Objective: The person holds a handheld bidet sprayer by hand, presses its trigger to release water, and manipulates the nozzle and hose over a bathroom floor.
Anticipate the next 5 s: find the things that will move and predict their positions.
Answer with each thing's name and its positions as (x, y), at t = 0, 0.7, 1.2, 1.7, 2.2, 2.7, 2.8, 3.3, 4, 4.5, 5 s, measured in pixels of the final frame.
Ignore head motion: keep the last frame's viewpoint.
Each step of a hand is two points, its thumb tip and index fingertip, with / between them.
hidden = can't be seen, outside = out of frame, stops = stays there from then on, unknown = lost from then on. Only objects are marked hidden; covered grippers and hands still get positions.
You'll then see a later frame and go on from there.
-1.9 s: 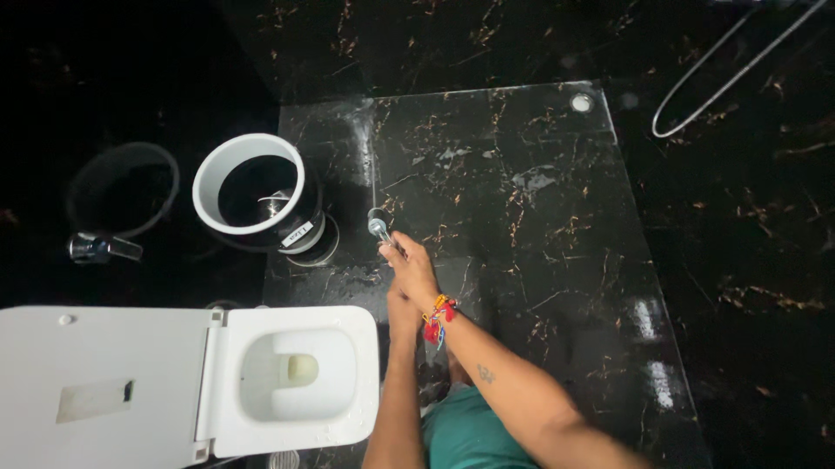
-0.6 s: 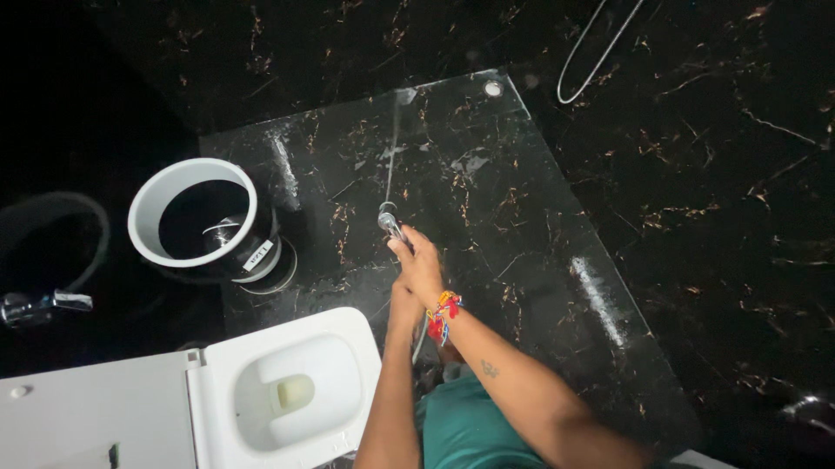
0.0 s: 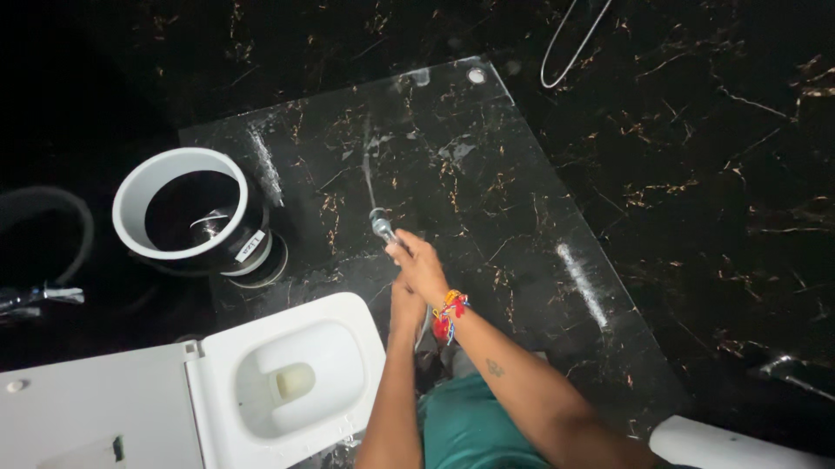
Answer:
chrome bidet sprayer with hose: (386, 232) (386, 266) (420, 263) (444, 273) (437, 305) (435, 332) (438, 333) (470, 354) (508, 376) (502, 394) (497, 395)
left hand: (428, 274)/(428, 267) (428, 301)/(432, 296) (451, 309)/(453, 303) (456, 315)/(450, 309) (454, 345)/(440, 335) (446, 375)/(433, 358) (445, 376)/(435, 357) (459, 398)/(455, 389) (485, 417)/(482, 409) (481, 430)/(478, 416) (482, 428)/(474, 417)
right hand: (388, 248)/(390, 236) (391, 279)/(388, 275) (420, 277)/(423, 278) (443, 284)/(443, 286) (439, 318)/(440, 319) (435, 349)/(436, 347) (437, 354)/(438, 355) (467, 372)/(462, 366) (504, 397)/(499, 388) (503, 419)/(500, 407) (494, 421)/(492, 412)

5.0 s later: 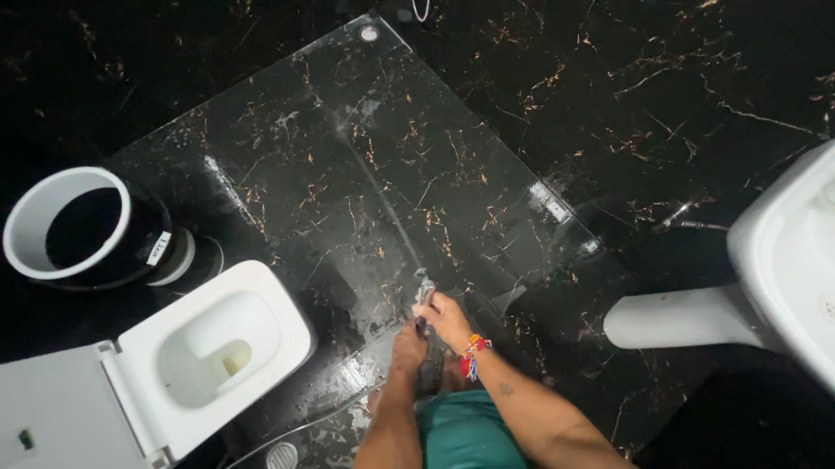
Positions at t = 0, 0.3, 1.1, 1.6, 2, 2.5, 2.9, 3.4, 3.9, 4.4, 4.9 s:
chrome bidet sprayer with hose: (424, 293) (423, 291) (435, 274) (450, 263) (452, 262) (427, 263) (432, 260) (443, 261) (457, 274) (466, 292) (462, 313)
left hand: (425, 329)/(417, 323) (419, 328)/(412, 321) (413, 311)/(412, 293) (410, 291)/(422, 266) (410, 297)/(425, 267) (396, 293)/(403, 278) (398, 286)/(403, 274) (399, 289)/(395, 289) (408, 298)/(410, 292) (419, 306)/(423, 299) (412, 332)/(418, 322)
right hand: (416, 309)/(416, 303) (414, 307)/(413, 301) (429, 283)/(426, 275) (454, 264)/(449, 257) (453, 262)/(448, 256) (430, 263)/(424, 258) (437, 259)/(432, 251) (453, 258)/(448, 249) (470, 271)/(463, 263) (482, 292)/(475, 280) (473, 314)/(467, 304)

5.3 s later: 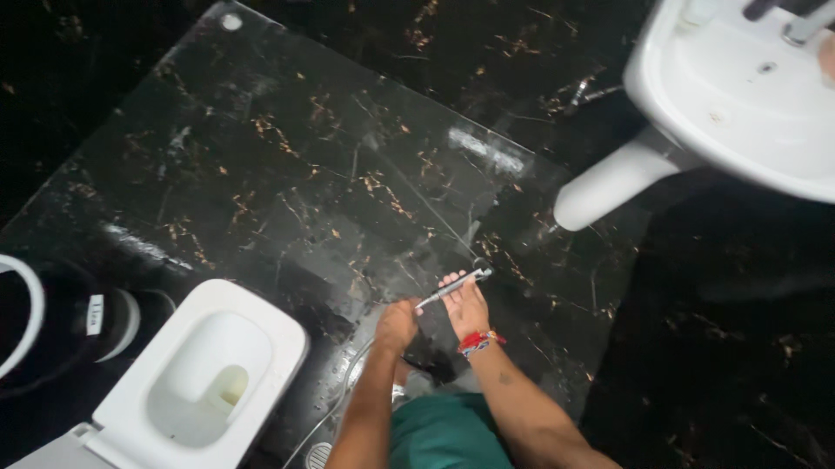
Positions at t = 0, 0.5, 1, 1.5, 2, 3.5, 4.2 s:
chrome bidet sprayer with hose: (459, 283) (570, 340) (587, 337) (567, 329) (548, 321) (525, 307) (511, 306)
left hand: (415, 313)/(422, 303) (524, 351)/(529, 348) (544, 358)/(549, 354) (530, 357)/(535, 350) (511, 354)/(514, 344) (487, 344)/(490, 338) (478, 348)/(479, 338)
right hand: (472, 278)/(461, 273) (588, 340)/(574, 330) (607, 336)/(589, 323) (580, 325)/(565, 313) (562, 315)/(546, 304) (541, 302)/(524, 289) (527, 299)/(509, 288)

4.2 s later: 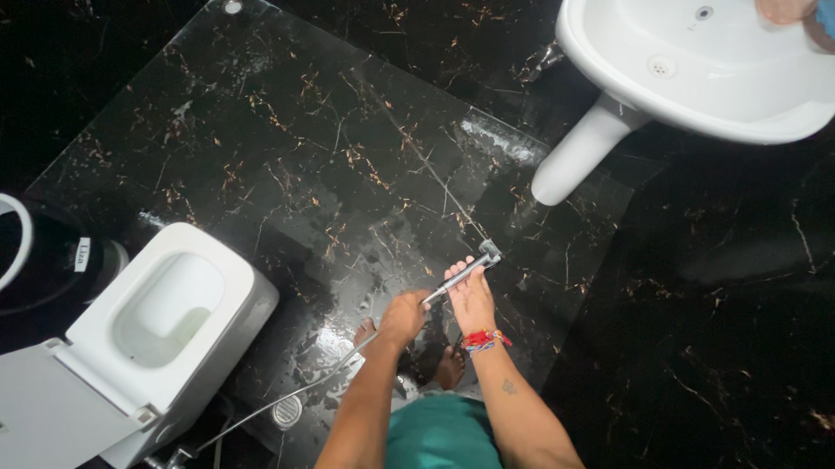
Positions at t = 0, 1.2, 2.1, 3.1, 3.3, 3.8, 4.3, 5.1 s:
chrome bidet sprayer with hose: (465, 272) (412, 249) (394, 232) (405, 207) (404, 202) (400, 189) (395, 185) (344, 194)
left hand: (425, 304)/(429, 296) (369, 286)/(375, 276) (352, 267)/(357, 258) (370, 242)/(371, 240) (372, 243)/(374, 239) (366, 225)/(367, 216) (357, 218)/(359, 207) (307, 233)/(309, 222)
right hand: (482, 269)/(469, 259) (426, 245)/(417, 236) (408, 228)/(402, 220) (417, 203)/(407, 199) (416, 198)/(406, 196) (414, 185)/(405, 181) (409, 181)/(400, 177) (355, 190)/(349, 185)

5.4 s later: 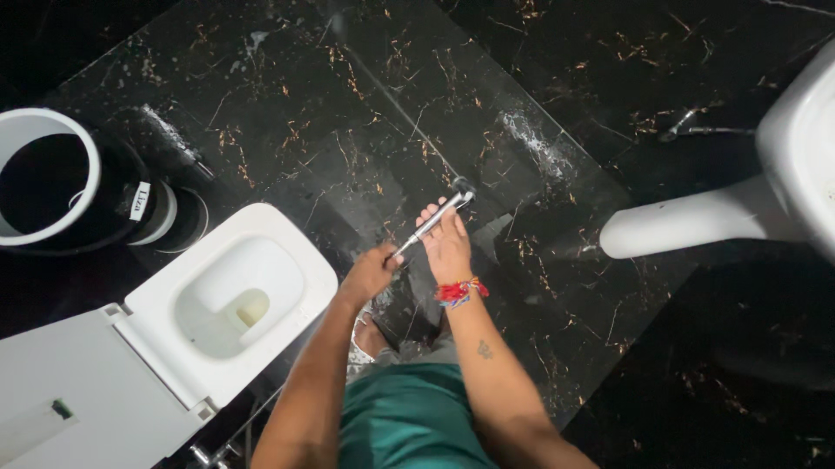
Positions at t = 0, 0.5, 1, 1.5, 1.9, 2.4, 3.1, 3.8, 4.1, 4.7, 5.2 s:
chrome bidet sprayer with hose: (438, 215) (404, 187) (371, 233) (365, 219) (354, 221) (343, 253) (317, 266) (359, 242) (357, 247) (367, 243) (374, 246)
left hand: (398, 259)/(396, 254) (412, 246)/(410, 236) (385, 224)/(379, 238) (362, 210)/(366, 230) (350, 210)/(356, 218) (341, 241)/(353, 249) (316, 257)/(321, 261) (367, 240)/(368, 246) (365, 243)/(366, 247) (372, 240)/(374, 244) (379, 243)/(380, 248)
right hand: (451, 211)/(442, 202) (400, 210)/(399, 206) (396, 241)/(382, 224) (381, 229)/(375, 213) (364, 233)/(374, 225) (361, 253)/(367, 248) (342, 265)/(343, 259) (377, 248)/(379, 240) (377, 251)/(381, 244) (385, 249)/(387, 241) (390, 252)/(397, 244)

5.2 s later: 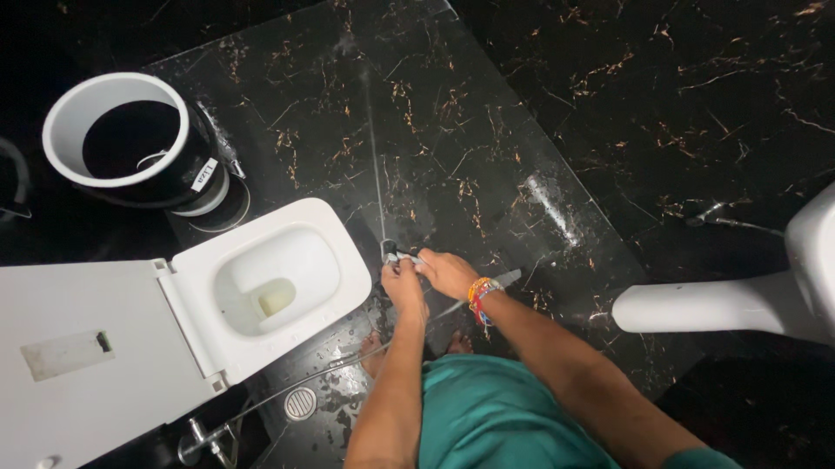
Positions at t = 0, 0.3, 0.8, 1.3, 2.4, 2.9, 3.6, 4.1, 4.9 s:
chrome bidet sprayer with hose: (402, 258) (401, 256) (416, 252) (424, 253) (412, 264) (401, 275) (397, 279) (384, 276) (399, 219)
left hand: (405, 257)/(406, 262) (404, 257)/(404, 256) (415, 252)/(411, 253) (423, 255)/(420, 266) (410, 267)/(410, 268) (400, 273)/(401, 274) (396, 280)/(395, 279) (385, 275)/(383, 275) (402, 222)/(396, 225)
right hand: (418, 266)/(425, 261) (418, 265)/(426, 261) (428, 263)/(438, 261) (436, 265)/(445, 263) (425, 276)/(435, 271) (418, 283)/(429, 277) (412, 291)/(419, 283) (403, 280)/(406, 282) (419, 215)/(422, 212)

